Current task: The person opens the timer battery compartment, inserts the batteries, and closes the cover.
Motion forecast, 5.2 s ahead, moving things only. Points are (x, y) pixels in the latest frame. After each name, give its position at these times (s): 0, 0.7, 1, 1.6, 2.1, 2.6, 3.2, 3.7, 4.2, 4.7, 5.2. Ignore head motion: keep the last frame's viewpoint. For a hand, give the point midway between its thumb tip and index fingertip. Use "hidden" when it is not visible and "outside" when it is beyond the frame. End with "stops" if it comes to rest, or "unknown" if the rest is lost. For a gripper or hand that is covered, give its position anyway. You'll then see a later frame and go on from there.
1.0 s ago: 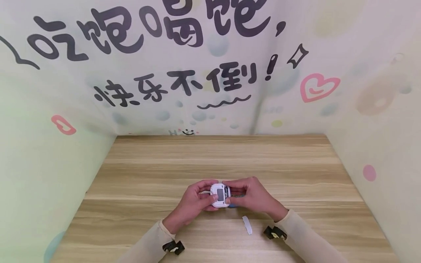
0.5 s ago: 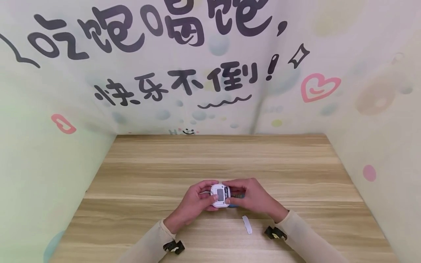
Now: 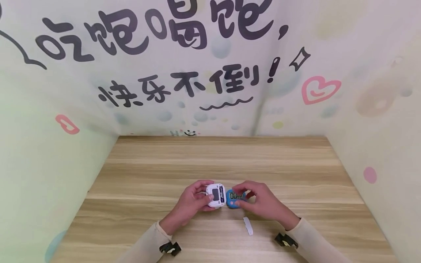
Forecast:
white digital timer: (216, 195) (214, 196) (212, 196) (216, 197) (216, 197) (220, 198) (223, 200) (224, 201) (223, 198) stops
white battery cover: (248, 226) (248, 226) (248, 226) (248, 223) (247, 215) (239, 201) (234, 198) (232, 200) (230, 198) stops
left hand: (213, 190) (211, 191) (211, 191) (212, 192) (213, 192) (217, 193) (220, 195) (221, 195) (219, 192) stops
right hand: (233, 197) (243, 219) (244, 225) (246, 225) (244, 213) (237, 198) (232, 194) (230, 194) stops

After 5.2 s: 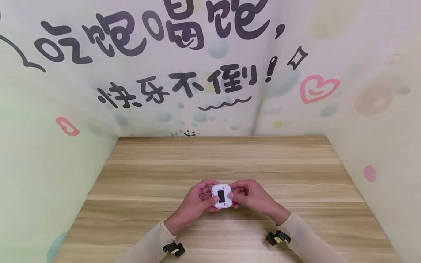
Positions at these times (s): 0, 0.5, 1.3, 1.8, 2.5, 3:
white digital timer: (222, 196) (222, 190) (223, 184) (223, 187) (204, 190) (192, 194)
left hand: (218, 191) (217, 188) (216, 184) (216, 187) (200, 190) (188, 194)
right hand: (226, 194) (226, 195) (226, 186) (225, 188) (207, 190) (193, 194)

